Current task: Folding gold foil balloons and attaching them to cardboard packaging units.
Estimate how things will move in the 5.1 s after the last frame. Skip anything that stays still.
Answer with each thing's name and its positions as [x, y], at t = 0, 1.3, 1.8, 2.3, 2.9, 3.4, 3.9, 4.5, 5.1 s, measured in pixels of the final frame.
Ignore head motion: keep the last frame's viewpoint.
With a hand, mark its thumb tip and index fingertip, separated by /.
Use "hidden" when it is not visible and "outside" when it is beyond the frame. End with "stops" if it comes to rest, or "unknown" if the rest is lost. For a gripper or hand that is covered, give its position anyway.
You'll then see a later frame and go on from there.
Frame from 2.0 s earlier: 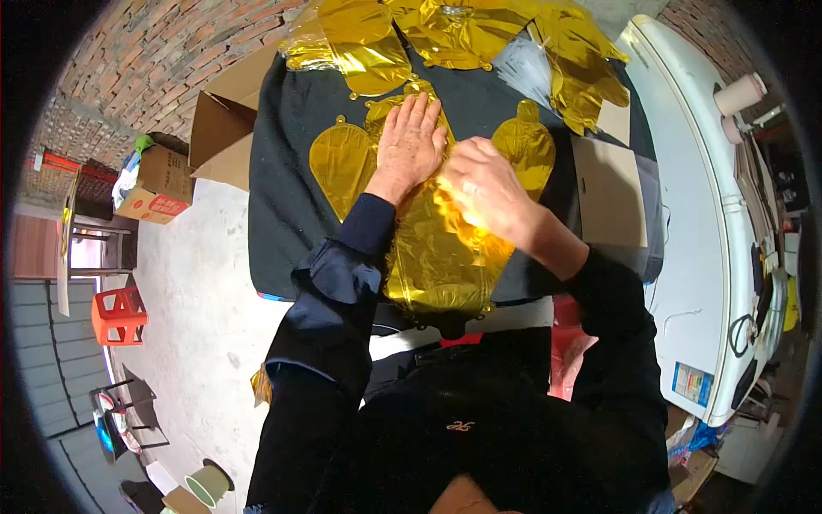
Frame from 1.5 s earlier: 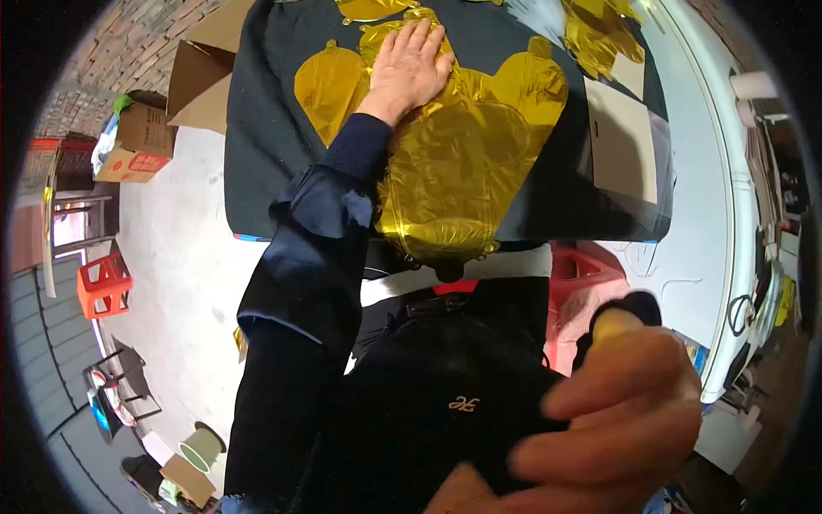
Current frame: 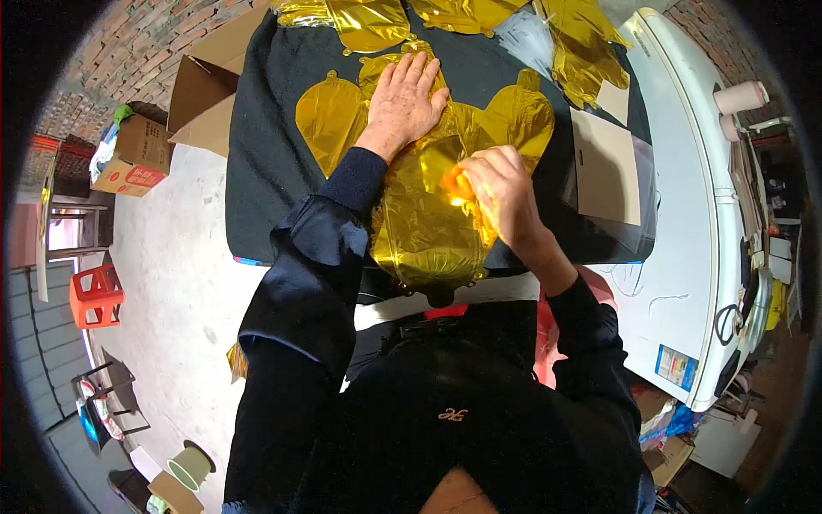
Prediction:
left hand: [444, 88]/[434, 56] [445, 190]/[455, 146] [443, 190]/[457, 150] [446, 190]/[460, 149] [449, 190]/[463, 150] [453, 191]/[466, 153] [456, 191]/[467, 150] [463, 180]/[471, 137] [462, 173]/[462, 125]
right hand: [476, 177]/[468, 161] [454, 194]/[456, 158] [472, 107]/[475, 109] [426, 78]/[457, 82] [442, 69]/[457, 80] [427, 78]/[450, 84] [436, 77]/[459, 81] [449, 78]/[471, 80] [445, 81]/[465, 89]

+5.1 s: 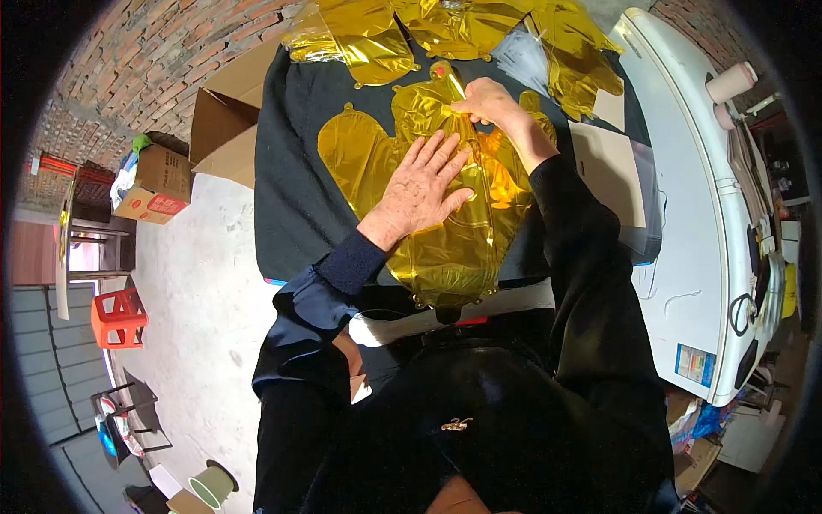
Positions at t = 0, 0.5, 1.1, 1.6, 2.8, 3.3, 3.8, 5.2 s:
left hand: [471, 194]/[467, 149] [480, 186]/[477, 140] [479, 187]/[473, 144] [480, 191]/[476, 146] [473, 183]/[473, 143] [477, 184]/[475, 142] [468, 187]/[470, 156] [471, 168]/[458, 152]
right hand: [448, 107]/[468, 112] [447, 109]/[468, 107] [456, 100]/[470, 90] [473, 129]/[468, 125] [530, 167]/[548, 164] [517, 144]/[522, 157] [489, 196]/[490, 165] [457, 210]/[467, 170]

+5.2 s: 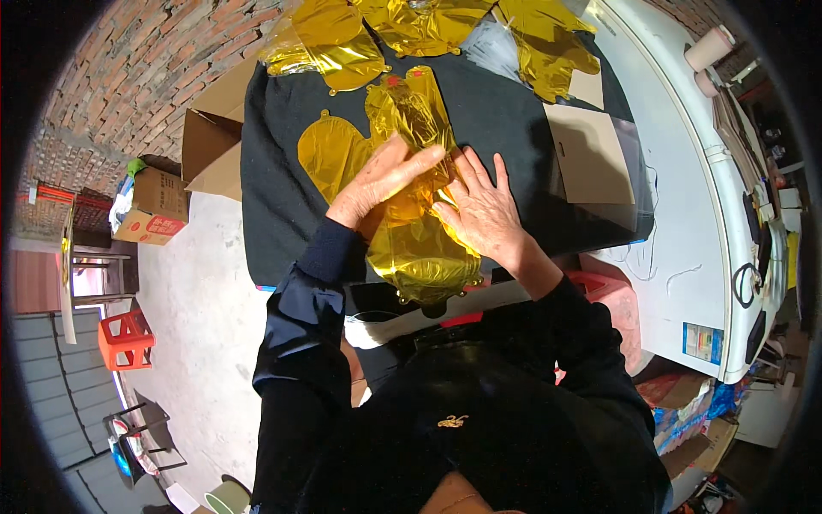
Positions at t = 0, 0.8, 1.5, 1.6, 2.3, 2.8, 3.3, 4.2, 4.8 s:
left hand: [445, 160]/[434, 147] [383, 136]/[367, 134] [440, 153]/[449, 123] [441, 152]/[450, 123] [449, 155]/[454, 122] [454, 155]/[460, 122] [461, 156]/[466, 119] [444, 140]/[441, 109] [324, 179]/[298, 181]
right hand: [439, 205]/[445, 164] [433, 212]/[435, 166] [433, 209]/[436, 163] [435, 211]/[437, 166] [619, 387]/[630, 357] [689, 490]/[712, 430] [665, 479]/[675, 398] [440, 198]/[419, 178] [437, 191]/[413, 175]

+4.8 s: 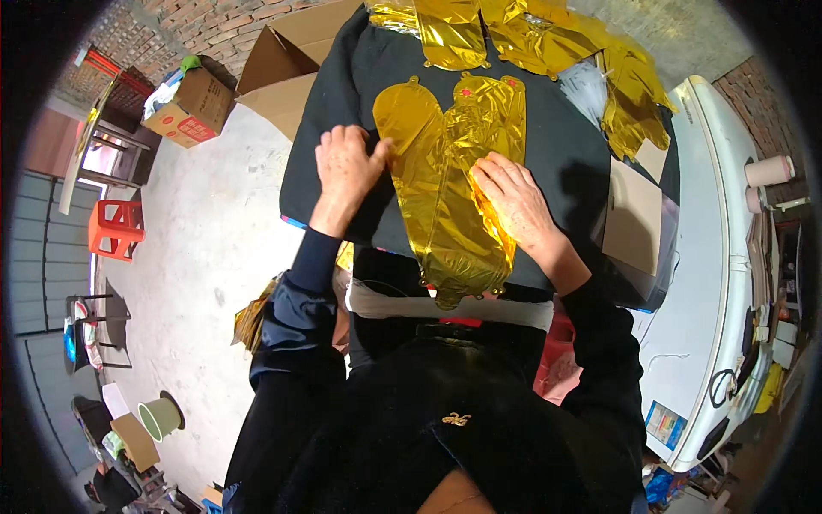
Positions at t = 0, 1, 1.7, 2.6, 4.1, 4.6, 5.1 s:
left hand: [388, 139]/[362, 132] [438, 132]/[424, 123] [457, 157]/[487, 135] [434, 200]/[399, 189] [479, 195]/[475, 160] [475, 172]/[489, 149] [487, 161]/[487, 130]

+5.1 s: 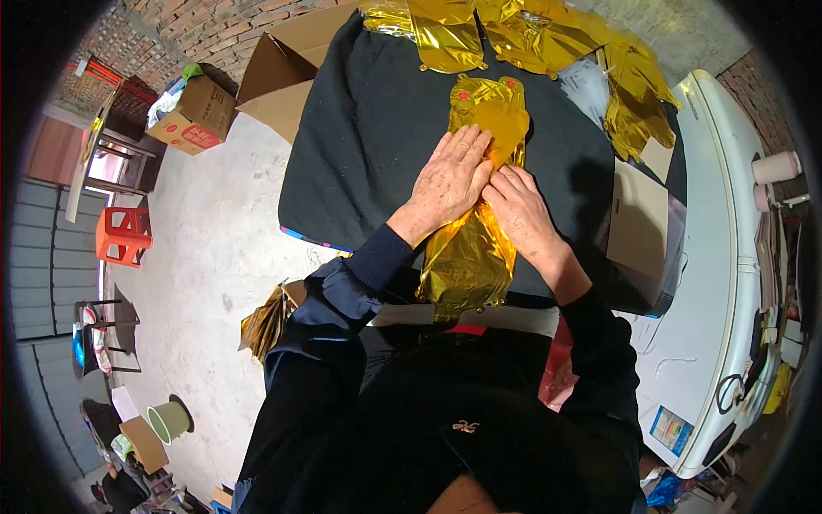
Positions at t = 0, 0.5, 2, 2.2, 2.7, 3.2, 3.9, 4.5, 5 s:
left hand: [487, 165]/[486, 133] [495, 172]/[491, 135] [492, 170]/[490, 129] [484, 162]/[482, 122] [448, 135]/[460, 111] [467, 151]/[469, 118] [494, 176]/[495, 133] [501, 184]/[496, 137] [503, 181]/[496, 135]
right hand: [491, 201]/[484, 189] [489, 201]/[481, 186] [516, 128]/[530, 115] [518, 128]/[529, 115] [520, 130]/[528, 120] [519, 133]/[526, 121] [524, 128]/[533, 119] [534, 129]/[542, 123] [506, 207]/[506, 182]

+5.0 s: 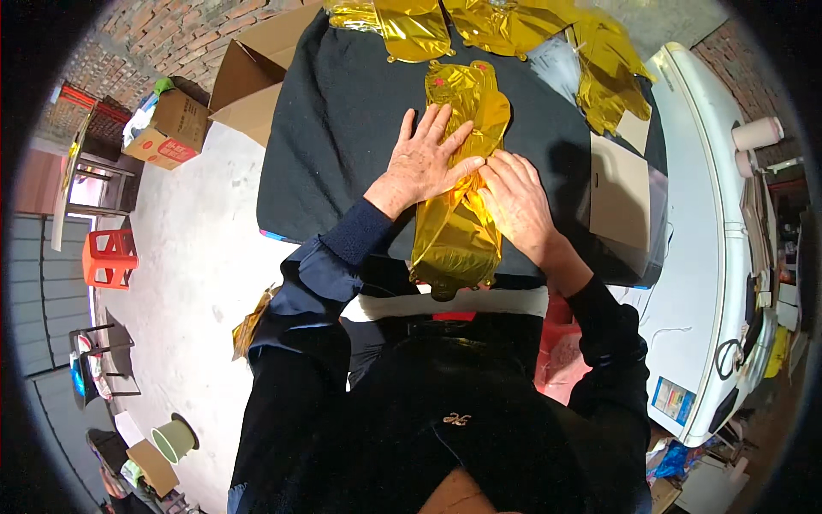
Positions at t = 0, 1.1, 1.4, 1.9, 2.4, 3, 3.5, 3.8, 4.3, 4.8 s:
left hand: [480, 165]/[470, 120] [488, 155]/[469, 133] [493, 150]/[473, 133] [489, 139]/[476, 123] [501, 143]/[494, 136] [478, 114]/[479, 108] [466, 104]/[459, 83] [443, 90]/[433, 76] [477, 133]/[464, 92] [484, 159]/[470, 109]
right hand: [485, 191]/[483, 166] [478, 197]/[466, 173] [477, 201]/[465, 175] [476, 198]/[463, 173] [479, 200]/[468, 178] [489, 187]/[483, 172] [463, 163]/[459, 127] [455, 166]/[450, 127] [450, 170]/[445, 131] [462, 163]/[456, 125]

